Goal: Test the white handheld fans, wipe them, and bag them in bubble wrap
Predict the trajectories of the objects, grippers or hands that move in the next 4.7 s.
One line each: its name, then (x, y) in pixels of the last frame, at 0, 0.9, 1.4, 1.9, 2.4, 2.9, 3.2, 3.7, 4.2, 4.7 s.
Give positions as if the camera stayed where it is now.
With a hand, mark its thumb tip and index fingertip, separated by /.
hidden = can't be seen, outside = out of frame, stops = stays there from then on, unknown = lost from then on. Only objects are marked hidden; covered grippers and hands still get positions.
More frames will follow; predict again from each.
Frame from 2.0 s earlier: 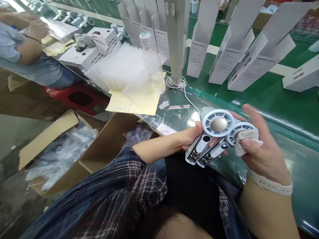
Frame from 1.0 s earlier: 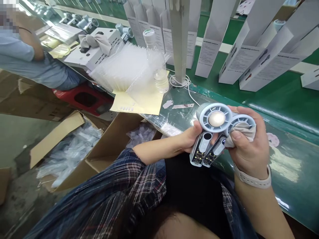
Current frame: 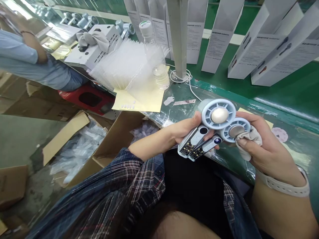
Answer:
pale blue handheld fan: (209, 124) (211, 128) (210, 125) (208, 124) (210, 126) (179, 116) (199, 109) (223, 113) (217, 115) (216, 114)
pale blue handheld fan: (224, 136) (223, 141) (222, 138) (223, 138) (224, 138) (201, 112) (247, 125) (264, 129) (249, 126) (248, 129)
light gray wiping cloth: (249, 141) (246, 144) (246, 140) (247, 141) (249, 134) hidden hidden hidden hidden hidden
left hand: (195, 113)/(204, 141) (202, 110)/(206, 144) (201, 105)/(204, 141) (200, 103)/(204, 140) (196, 112)/(205, 140) (162, 109)/(189, 124) (197, 123)/(208, 114) (228, 142)/(222, 119) (218, 140)/(217, 122) (220, 130)/(214, 119)
right hand: (235, 136)/(232, 115) (230, 139)/(232, 123) (228, 135)/(229, 121) (232, 136)/(229, 120) (237, 126)/(230, 118) (214, 109)/(229, 87) (217, 143)/(222, 128) (245, 144)/(246, 136) (233, 139)/(233, 132) (237, 137)/(234, 135)

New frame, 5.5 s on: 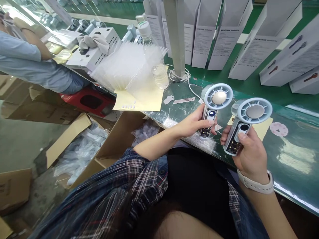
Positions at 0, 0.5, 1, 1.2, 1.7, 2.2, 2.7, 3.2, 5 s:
pale blue handheld fan: (215, 108) (212, 108) (214, 110) (212, 108) (213, 108) (212, 108) (225, 115) (252, 91) hidden
pale blue handheld fan: (248, 121) (251, 122) (251, 124) (251, 120) (249, 120) (247, 121) (255, 124) (302, 115) hidden
left hand: (218, 124)/(213, 113) (217, 122)/(212, 112) (218, 123)/(212, 113) (217, 123)/(210, 113) (217, 129)/(212, 115) (218, 130)/(211, 114) (218, 118)/(212, 115) (265, 111)/(253, 112) unknown
right hand: (235, 130)/(233, 127) (239, 131)/(232, 126) (239, 133)/(232, 125) (242, 130)/(233, 122) (248, 130)/(241, 123) (261, 127)/(242, 121) (253, 134)/(242, 137) (312, 114)/(266, 114) unknown

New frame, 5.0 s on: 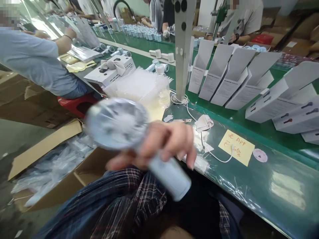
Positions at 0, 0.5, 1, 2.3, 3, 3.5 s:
pale blue handheld fan: hidden (168, 101) (230, 136) (233, 145) (212, 147) (210, 147)
bubble wrap bag: hidden hidden hidden (191, 127) (188, 119) (212, 144)

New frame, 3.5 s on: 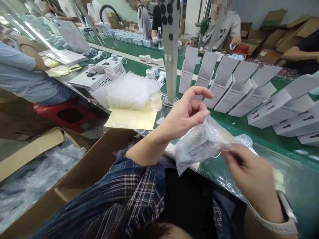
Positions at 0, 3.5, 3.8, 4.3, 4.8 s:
pale blue handheld fan: (246, 143) (252, 153) (247, 148) (210, 142) (212, 146)
bubble wrap bag: (202, 143) (275, 92) stops
bubble wrap bag: hidden (138, 92) (188, 126) (182, 123) (186, 120)
left hand: (215, 113)/(212, 99) (134, 85)/(127, 89) (205, 145)/(207, 146) (198, 130)/(202, 128) (202, 133)/(214, 128)
right hand: (224, 154)/(224, 157) (254, 164)/(260, 169) (247, 159)/(253, 163) (209, 154)/(214, 149) (213, 155)/(219, 149)

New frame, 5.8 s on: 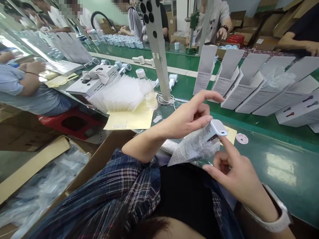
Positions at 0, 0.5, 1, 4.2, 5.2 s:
pale blue handheld fan: (202, 139) (255, 96) (294, 63) hidden hidden
bubble wrap bag: (194, 146) (254, 100) (299, 64) hidden hidden
stack of bubble wrap bags: (122, 94) (122, 94) (122, 94) (128, 93) (131, 97)
left hand: (210, 117)/(222, 102) (230, 148)/(245, 147) (196, 122)/(199, 118) unknown
right hand: (210, 156)/(209, 143) (205, 146)/(206, 136) (298, 70)/outside (134, 103)/(137, 101) (136, 109)/(139, 106)

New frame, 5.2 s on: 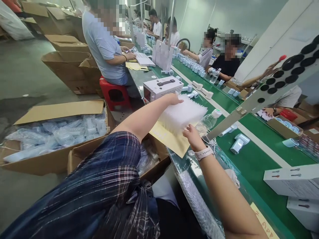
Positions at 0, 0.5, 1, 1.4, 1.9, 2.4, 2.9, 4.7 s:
light gray wiping cloth: (232, 178) (232, 178) (232, 178) (232, 178) (232, 178) (233, 184) (234, 193) (224, 179)
pair of pale blue handheld fans: (234, 136) (234, 136) (234, 136) (238, 136) (231, 152) (222, 177) (222, 180) (205, 153)
left hand: (183, 101)/(176, 98) (187, 98)/(185, 93) (253, 154)/(247, 146) (241, 148)/(237, 140) (240, 162)/(235, 157) (224, 188)/(216, 177) (221, 201)/(217, 183) (212, 170)/(207, 160)
right hand: (181, 127)/(182, 124) (210, 174)/(209, 161) (255, 223)/(255, 234) (248, 221)/(244, 221) (253, 204)/(247, 205) unknown

